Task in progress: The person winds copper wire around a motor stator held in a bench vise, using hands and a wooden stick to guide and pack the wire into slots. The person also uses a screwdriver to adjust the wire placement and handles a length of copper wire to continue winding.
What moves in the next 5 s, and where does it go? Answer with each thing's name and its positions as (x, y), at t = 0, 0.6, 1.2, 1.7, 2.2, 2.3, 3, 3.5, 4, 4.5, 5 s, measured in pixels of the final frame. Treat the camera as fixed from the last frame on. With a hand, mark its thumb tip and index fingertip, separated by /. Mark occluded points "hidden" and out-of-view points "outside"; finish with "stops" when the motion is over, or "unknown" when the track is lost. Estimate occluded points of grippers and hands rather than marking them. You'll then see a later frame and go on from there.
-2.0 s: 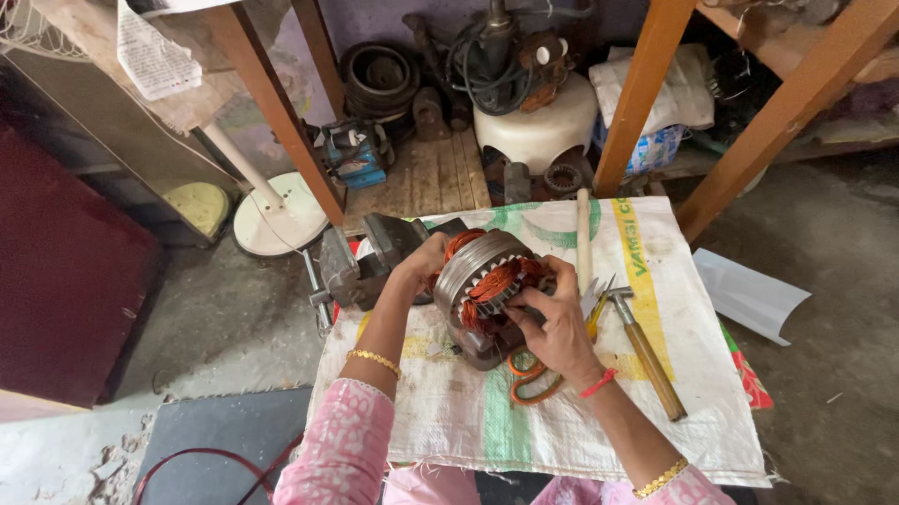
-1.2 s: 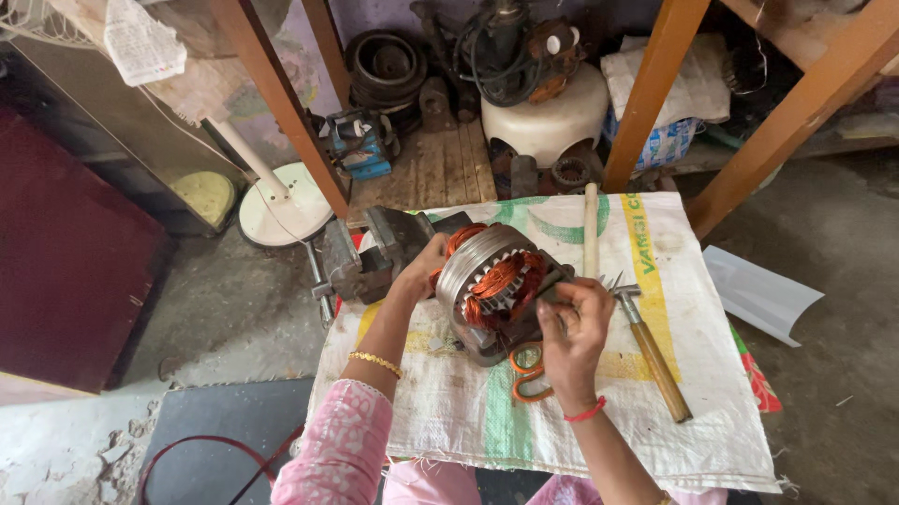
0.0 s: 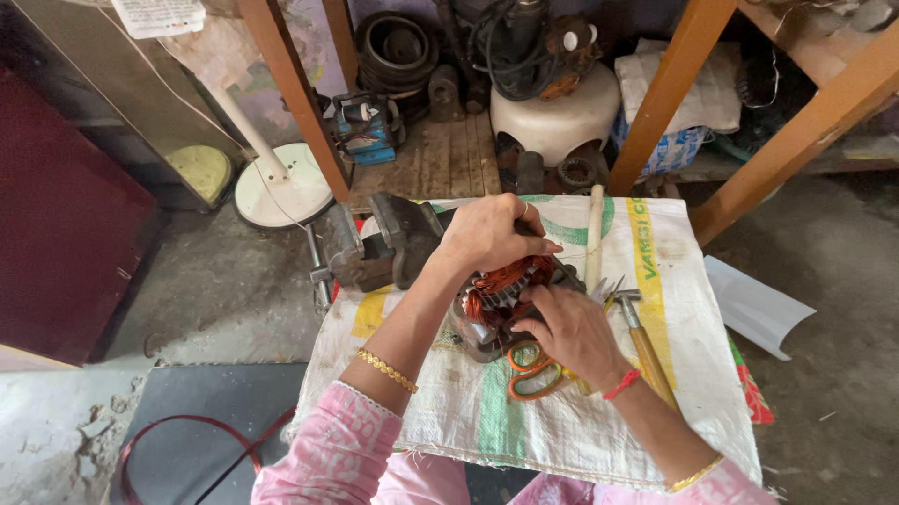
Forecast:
right hand: (514, 327)/(529, 298) (511, 331)/(537, 297) (505, 328)/(530, 300) (523, 308)/(526, 298) (521, 307)/(524, 298) (522, 306)/(525, 300) (531, 309)/(524, 302) (521, 313)/(521, 300) (526, 314)/(523, 302) (509, 296)/(533, 252) (510, 299)/(540, 245)

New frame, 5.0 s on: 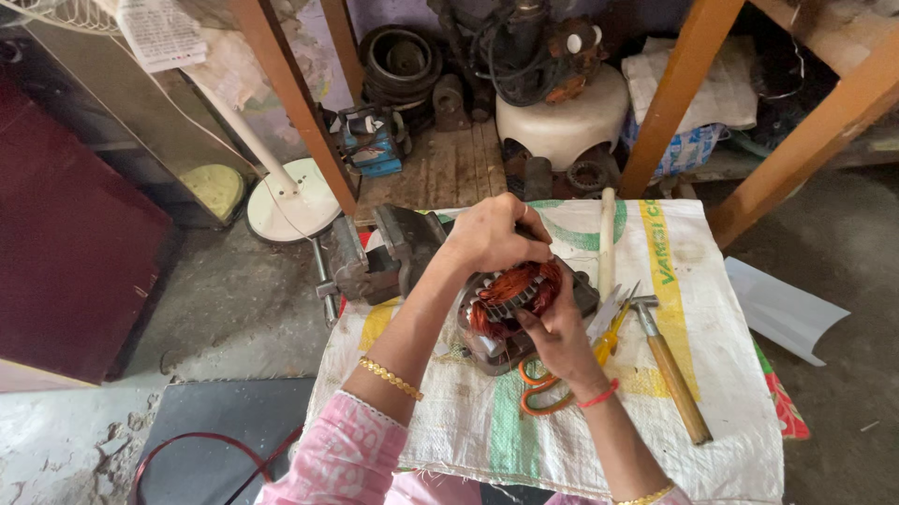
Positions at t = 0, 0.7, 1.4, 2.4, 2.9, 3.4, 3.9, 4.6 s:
left hand: (543, 259)/(541, 243) (543, 259)/(543, 240) (561, 256)/(529, 238) (555, 259)/(533, 240) stops
right hand: (516, 312)/(546, 254) (515, 309)/(557, 257) (549, 317)/(533, 306) (520, 345)/(538, 304) (515, 344)/(537, 306) (514, 347)/(541, 314) (525, 313)/(541, 273) (526, 324)/(531, 243)

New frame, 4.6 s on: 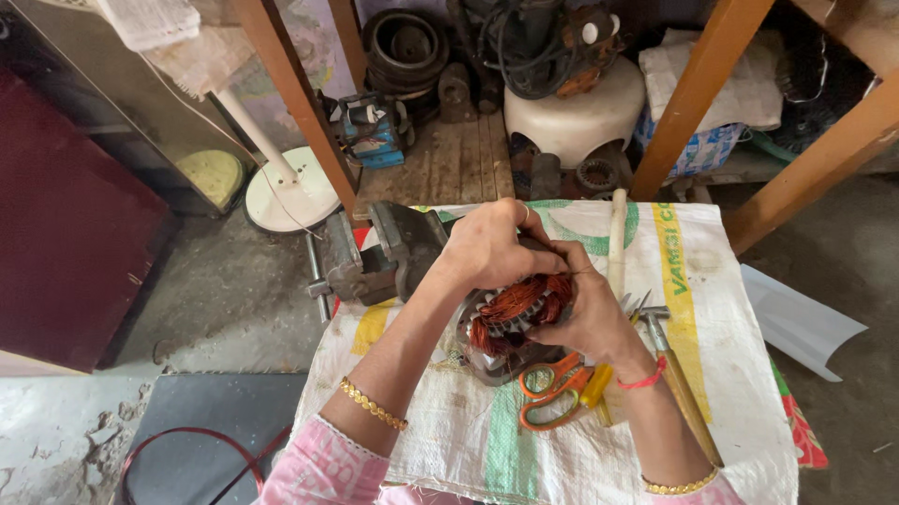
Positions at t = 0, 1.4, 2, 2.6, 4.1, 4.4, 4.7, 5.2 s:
motor stator with copper windings: (515, 297) (514, 302) (510, 299) (515, 313) (491, 307) stops
left hand: (558, 268)/(539, 247) (560, 265)/(537, 241) (558, 267)/(538, 244) (573, 270)/(538, 245) (458, 382)/(437, 350) (459, 376)/(438, 353) (456, 377)/(439, 355) (454, 373)/(435, 344)
right hand: (526, 336)/(534, 248) (523, 320)/(547, 270) (522, 314)/(527, 284) (523, 339)/(523, 306) (467, 422)/(482, 377) (441, 438)/(456, 387) (503, 392)/(528, 352) (459, 394)/(486, 353)

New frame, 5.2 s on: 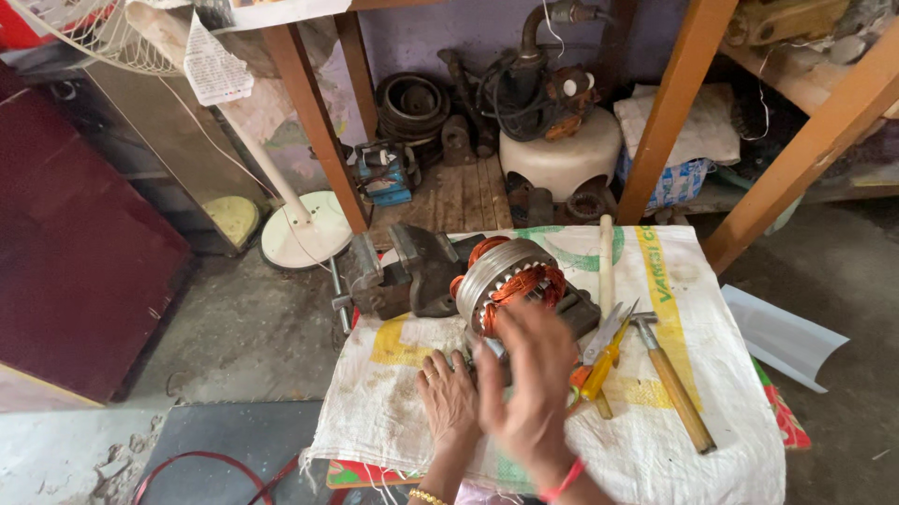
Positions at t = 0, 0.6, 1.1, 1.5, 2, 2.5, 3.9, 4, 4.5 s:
right hand: (486, 351)/(507, 315) (488, 301)/(500, 284) (548, 252)/(551, 253) (521, 289)/(526, 264) (501, 245)/(510, 240) (559, 307)/(556, 301) (519, 368)/(528, 343) (501, 355)/(526, 328) (489, 340)/(506, 326)

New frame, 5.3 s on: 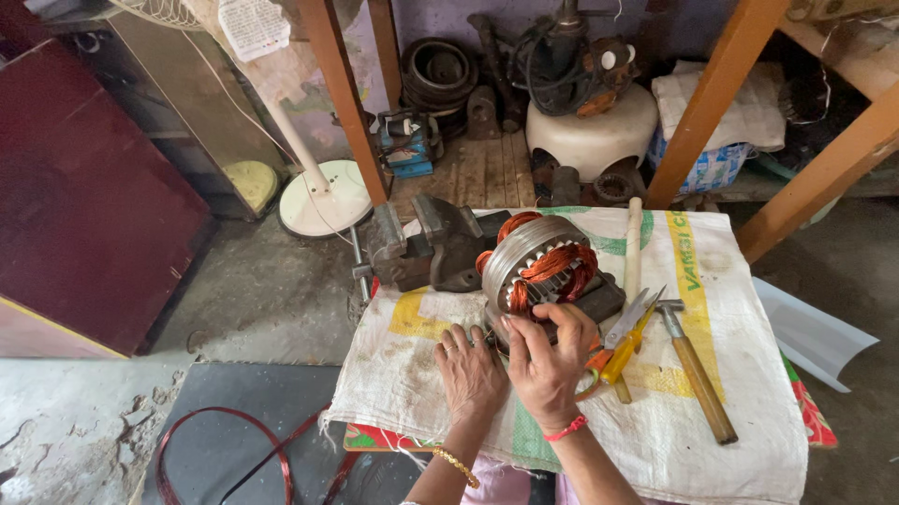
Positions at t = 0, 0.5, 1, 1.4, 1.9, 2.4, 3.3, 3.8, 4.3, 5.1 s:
left hand: (492, 349)/(474, 332) (493, 355)/(472, 330) (486, 345)/(475, 327) (557, 338)/(519, 322) (552, 352)/(553, 365) (584, 366)/(543, 349) (581, 400)/(586, 402) (563, 401)/(564, 392) (537, 201)/(526, 194) (560, 217)/(551, 213)
right hand: (510, 325)/(514, 320) (502, 318)/(509, 317) (554, 368)/(587, 346) (566, 347)/(583, 331) (567, 346)/(581, 337) (569, 344)/(582, 335) (595, 250)/(587, 240) (606, 266)/(601, 265) (565, 280)/(619, 216) (577, 269)/(590, 249)

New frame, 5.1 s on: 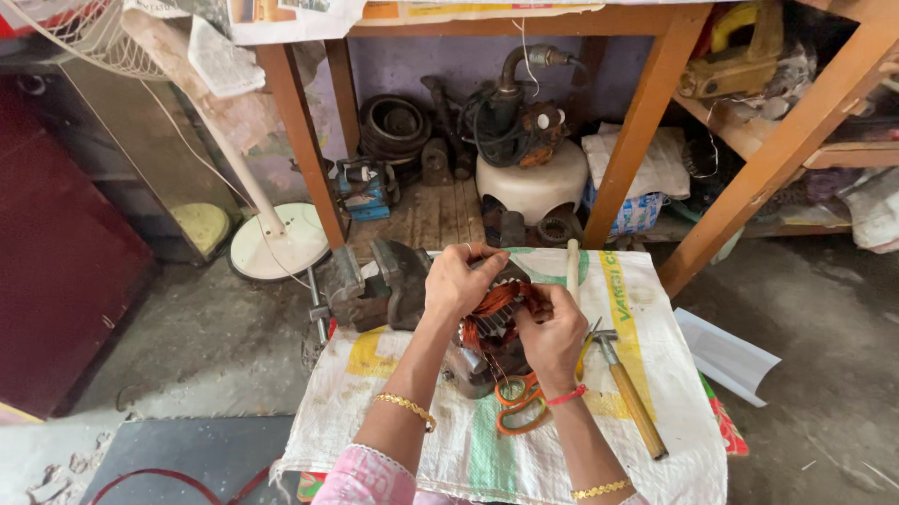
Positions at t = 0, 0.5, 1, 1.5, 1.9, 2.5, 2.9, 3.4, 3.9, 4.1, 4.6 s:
right hand: (521, 303)/(532, 285) (517, 312)/(526, 300) (515, 309)/(522, 307) (528, 308)/(568, 288) (529, 296)/(532, 280) (541, 289)/(542, 286) (522, 306)/(553, 281) (528, 297)/(535, 291) (525, 324)/(551, 295) (525, 309)/(540, 291) (514, 311)/(544, 283)

